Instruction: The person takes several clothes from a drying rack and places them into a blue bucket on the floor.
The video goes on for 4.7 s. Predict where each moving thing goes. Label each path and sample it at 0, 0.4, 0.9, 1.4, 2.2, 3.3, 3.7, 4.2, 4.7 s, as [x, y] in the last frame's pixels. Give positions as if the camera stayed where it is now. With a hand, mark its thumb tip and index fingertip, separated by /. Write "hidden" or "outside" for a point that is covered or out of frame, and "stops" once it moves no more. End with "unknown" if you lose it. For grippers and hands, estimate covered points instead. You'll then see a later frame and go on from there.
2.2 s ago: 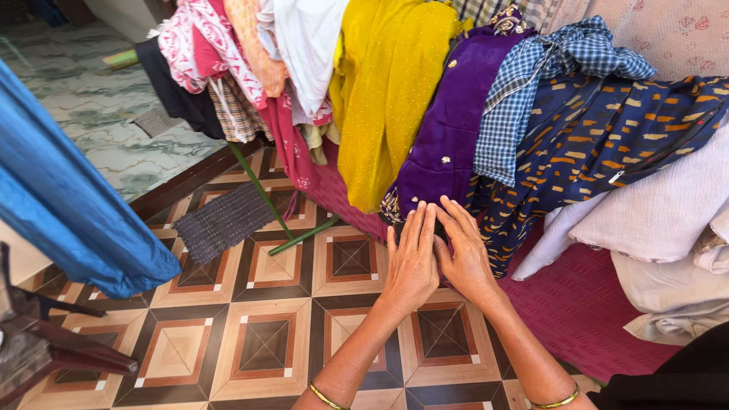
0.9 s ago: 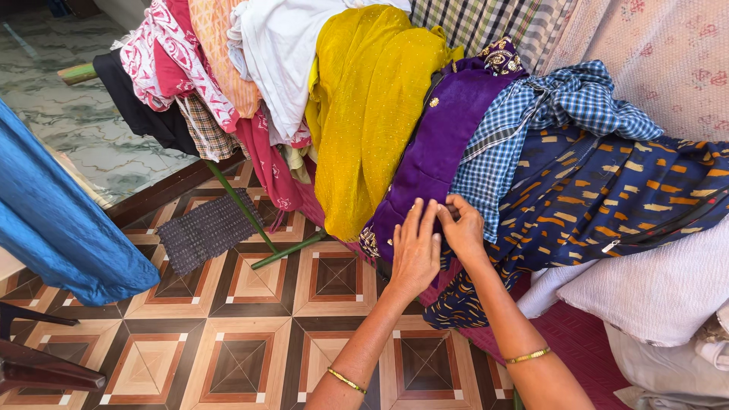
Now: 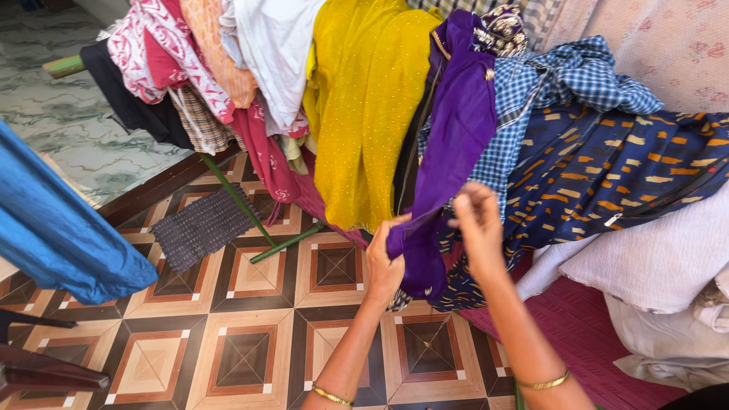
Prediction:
purple embroidered garment: [456, 148] [438, 164] [403, 205] [375, 313] [387, 280] [374, 311] [324, 317] [252, 330] [204, 374]
left hand: [402, 247]/[405, 225] [382, 264]/[378, 259] [324, 251]/[339, 242] [356, 267]/[362, 244] [348, 256]/[368, 251] [371, 328]/[381, 333] [309, 331]/[321, 325] [243, 349]/[255, 328] outside/[188, 386]
right hand: [461, 199]/[464, 189] [452, 170]/[456, 151] [427, 222]/[418, 210] [388, 264]/[377, 251] [374, 330]/[375, 312] [403, 273]/[393, 270] [374, 294]/[360, 290] [329, 351]/[304, 377] [318, 327]/[309, 333]

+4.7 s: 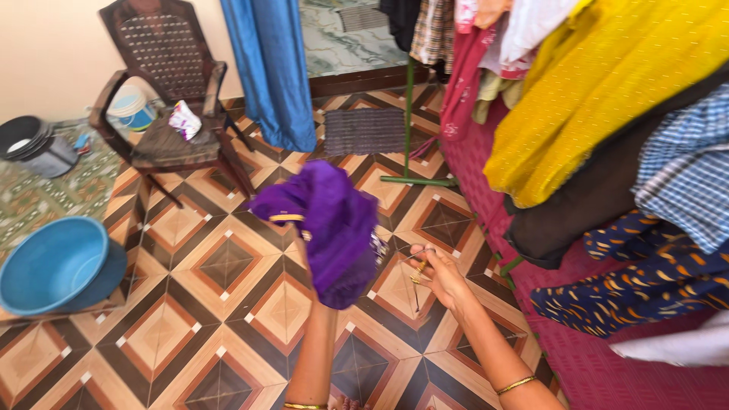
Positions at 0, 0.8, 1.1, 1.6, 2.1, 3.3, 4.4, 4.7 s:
purple embroidered garment: [330, 228] [292, 242] [249, 244] [192, 243] [137, 227] [37, 223] [57, 235] [46, 249]
left hand: [317, 242]/[325, 225] [256, 264]/[217, 223] [203, 267]/[162, 231] [152, 280]/[92, 249] [66, 248]/[45, 233] outside outside [0, 239]/outside
right hand: [430, 251]/[418, 252] [293, 250]/[296, 230] [240, 248]/[243, 231] [178, 248]/[178, 228] [131, 224]/[126, 200] [21, 217]/[19, 204] [49, 213]/[38, 186] [44, 218]/[41, 196]

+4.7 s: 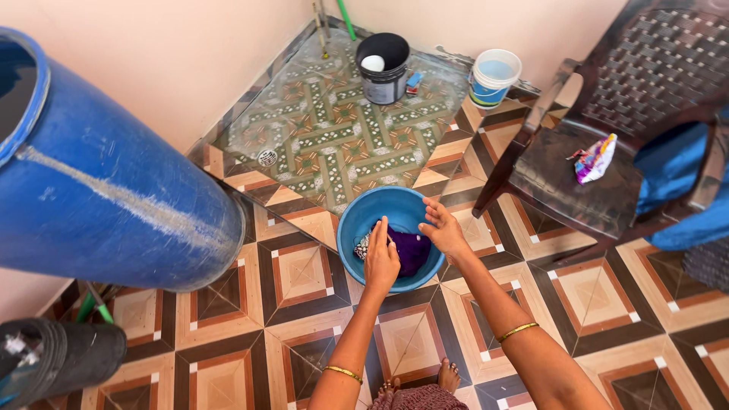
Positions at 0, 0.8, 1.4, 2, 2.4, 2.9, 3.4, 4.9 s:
left hand: [392, 244]/[382, 216] [429, 234]/[416, 198] [495, 268]/[493, 226] [597, 359]/[604, 316] outside outside outside unknown
right hand: [420, 229]/[425, 201] [452, 231]/[477, 208] [517, 274]/[557, 261] [629, 379]/[679, 375] outside outside outside unknown

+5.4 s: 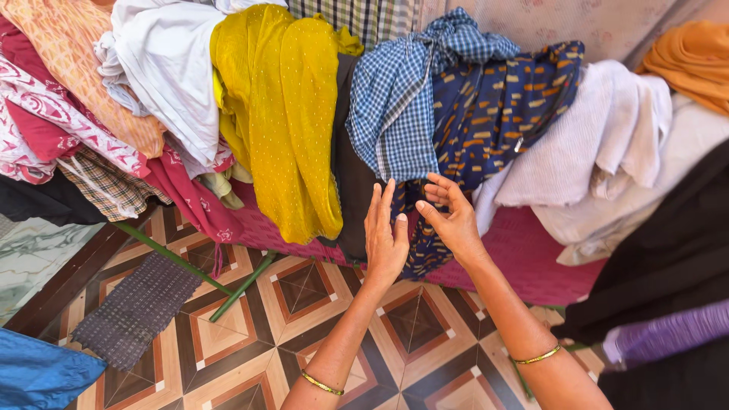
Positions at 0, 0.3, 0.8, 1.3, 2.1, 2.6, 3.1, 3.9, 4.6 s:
blue checked shirt: [404, 91] [404, 91] [404, 91] [383, 82] [404, 123] [393, 139] [384, 158] [365, 146] [326, 195]
left hand: [404, 218]/[390, 183] [417, 167]/[406, 136] [428, 140]/[420, 114] [415, 145]/[405, 120] [366, 167]/[362, 143] [350, 237]/[342, 215] [349, 232]/[338, 220] [358, 175]/[342, 171] [260, 238]/[262, 222]
right hand: [419, 206]/[431, 176] [427, 162]/[437, 132] [463, 57]/[503, 9] [454, 44]/[446, 26] [468, 170]/[456, 154] [420, 76]/[444, 37] [394, 126]/[400, 107] [401, 215]/[391, 200] [360, 153]/[401, 91]

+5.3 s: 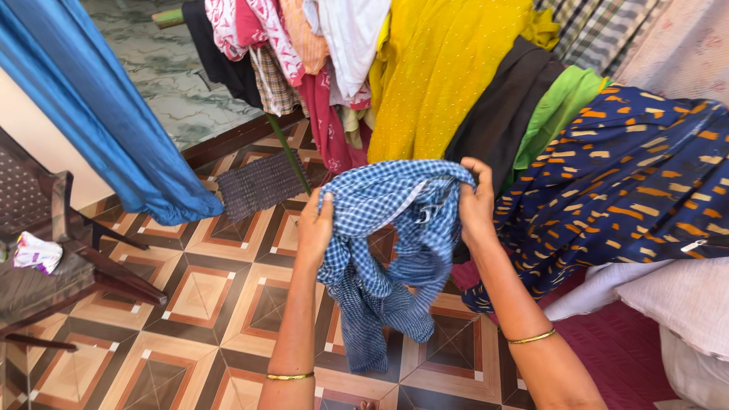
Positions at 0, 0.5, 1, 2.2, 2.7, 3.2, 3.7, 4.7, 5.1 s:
blue checked shirt: [387, 233] [390, 243] [414, 197] [410, 214] [458, 190] [425, 224] [411, 232] [307, 266] [249, 284]
left hand: [328, 195]/[331, 187] [396, 222]/[394, 199] [408, 289]/[376, 250] [404, 261]/[351, 199] [367, 257]/[354, 250] [400, 214]/[390, 197] [416, 244]/[414, 220] [269, 309]/[251, 290] [166, 337]/[147, 319]
right hand: [460, 180]/[464, 162] [391, 218]/[389, 196] [434, 181]/[429, 167] [423, 191]/[432, 177] [483, 175]/[493, 164] [428, 222]/[435, 207] [411, 234]/[411, 222] [324, 249]/[326, 240] [268, 279]/[272, 266]

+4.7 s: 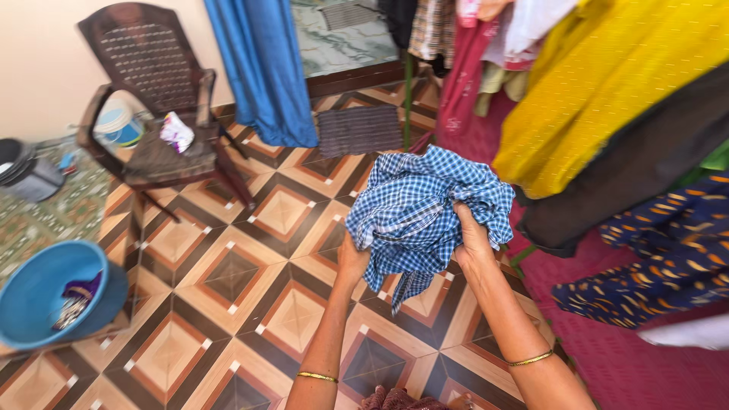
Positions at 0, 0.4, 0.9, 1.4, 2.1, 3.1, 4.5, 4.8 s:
blue checked shirt: [421, 216] [366, 215] [304, 213] [277, 209] [239, 206] [94, 270] outside outside
left hand: [369, 245]/[356, 222] [292, 237]/[277, 216] [274, 260]/[249, 228] [260, 258]/[226, 236] [231, 249]/[190, 238] [64, 324]/[29, 317] outside outside
right hand: [453, 204]/[453, 196] [380, 217]/[384, 206] [310, 232]/[315, 217] [288, 233]/[292, 218] [255, 224]/[255, 217] [128, 280]/[137, 270] [26, 257]/[20, 249] [5, 245]/[2, 233]

